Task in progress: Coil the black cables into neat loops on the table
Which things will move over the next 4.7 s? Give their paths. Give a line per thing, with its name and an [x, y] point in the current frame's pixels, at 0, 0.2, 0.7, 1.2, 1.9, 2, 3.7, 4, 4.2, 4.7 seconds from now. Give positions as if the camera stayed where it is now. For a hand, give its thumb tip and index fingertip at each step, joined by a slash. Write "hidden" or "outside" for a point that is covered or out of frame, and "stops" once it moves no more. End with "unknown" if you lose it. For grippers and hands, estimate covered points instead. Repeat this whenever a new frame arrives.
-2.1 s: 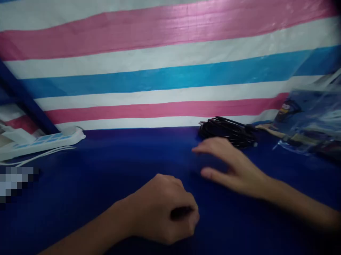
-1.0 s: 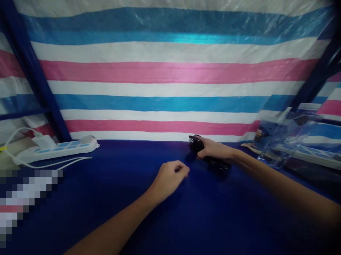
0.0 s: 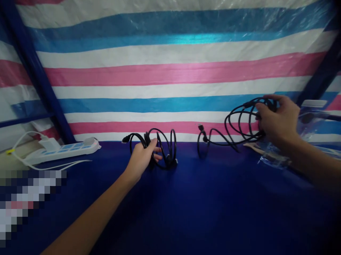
black cable: [246, 123] [243, 131] [215, 153] [231, 151] stops
black cable: [149, 149] [144, 142] [168, 146] [193, 102] [183, 136] [178, 136] [156, 132] [132, 110] [107, 94] [176, 121]
black cable: [163, 152] [160, 149] [172, 151] [173, 157] stops
left hand: [158, 138]/[159, 143] [150, 133]/[151, 142] [163, 130]/[154, 147] outside/[194, 21] unknown
right hand: [258, 103]/[257, 94] [250, 118]/[249, 109] [214, 158]/[210, 153] [199, 95]/[184, 103] [189, 120]/[191, 125] [187, 122]/[191, 127] [177, 124]/[175, 123] [177, 155]/[179, 153] [187, 154]/[194, 156] [193, 102]/[195, 111]

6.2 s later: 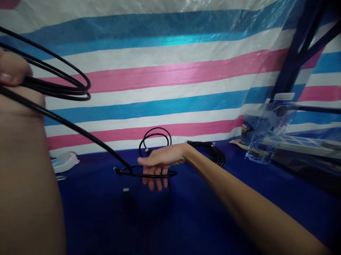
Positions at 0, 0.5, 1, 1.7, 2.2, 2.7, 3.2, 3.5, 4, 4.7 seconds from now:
black cable: [56, 89] [76, 94] [91, 105] [150, 117] [148, 122] [134, 105] [173, 144] [170, 137] [172, 115] [167, 122]
right hand: [136, 164]/[148, 185] [120, 165]/[135, 172] [160, 133]/[158, 137] [190, 93]/[186, 80] [236, 65]/[223, 61] [234, 78]/[225, 79] [178, 87]/[171, 91] [169, 95]/[152, 92] [192, 90]/[178, 69] [172, 103]/[165, 87]

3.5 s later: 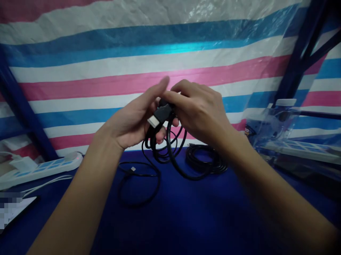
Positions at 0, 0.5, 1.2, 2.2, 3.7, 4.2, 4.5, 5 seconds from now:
black cable: [175, 140] [177, 120] [173, 126] [183, 181] [182, 197] [183, 197] [186, 199] [188, 198]
left hand: [168, 82]/[178, 108] [164, 106]/[163, 106] [165, 120]/[168, 115] [178, 180]/[177, 179] [174, 167]/[169, 191] [189, 206]/[165, 218] [191, 206]/[165, 216] [193, 194]/[171, 210]
right hand: [175, 102]/[159, 99] [196, 97]/[183, 78] [177, 109]/[171, 95] [186, 171]/[186, 178] [194, 172]/[191, 186] [196, 185]/[204, 200] [197, 173]/[207, 206] [186, 187]/[179, 164]

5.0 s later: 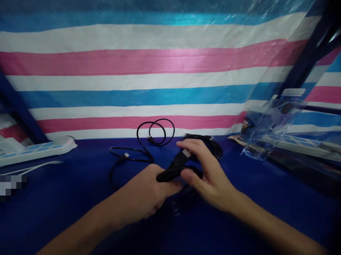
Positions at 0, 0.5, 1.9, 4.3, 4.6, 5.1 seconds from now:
black cable: [180, 184] [170, 199] [178, 199] [132, 147] [132, 147] [136, 151]
black cable: [145, 146] [145, 146] [145, 146] hidden [166, 171] [189, 183]
left hand: [186, 180]/[162, 195] [170, 172]/[156, 180] [177, 172]/[169, 180] [130, 132]/[129, 133] [145, 163]/[140, 164] [131, 147]/[126, 139]
right hand: [179, 172]/[174, 149] [169, 174]/[172, 182] [178, 174]/[173, 176] unknown

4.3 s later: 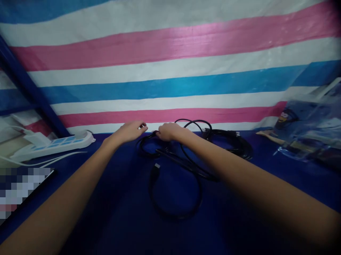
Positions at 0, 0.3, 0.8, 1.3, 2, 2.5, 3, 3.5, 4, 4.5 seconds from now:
black cable: [152, 144] [152, 144] [155, 148] [165, 145] [151, 145] [153, 149] stops
black cable: hidden [189, 170] [224, 189] [243, 188] stops
left hand: [150, 128]/[147, 129] [174, 164]/[165, 164] [150, 144]/[144, 135] [166, 128]/[167, 128] [140, 136]/[139, 136] [153, 144]/[159, 143] [156, 144]/[160, 141] [151, 134]/[155, 132] [150, 133]/[153, 131] [169, 169]/[170, 153]

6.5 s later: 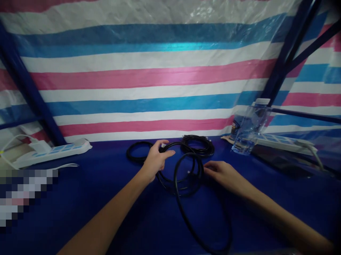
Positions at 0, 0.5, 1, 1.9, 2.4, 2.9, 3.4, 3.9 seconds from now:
black cable: [189, 177] [176, 161] [178, 165] [188, 181] [183, 160] [186, 162] [183, 168] [183, 170]
left hand: [175, 151]/[170, 143] [159, 142]/[157, 145] [169, 147]/[166, 146] [184, 165]/[180, 159] [164, 147]/[167, 151] [169, 143]/[176, 153] [173, 151]/[175, 154] [169, 146]/[167, 163]
right hand: [201, 169]/[201, 172] [190, 158]/[190, 174] unknown

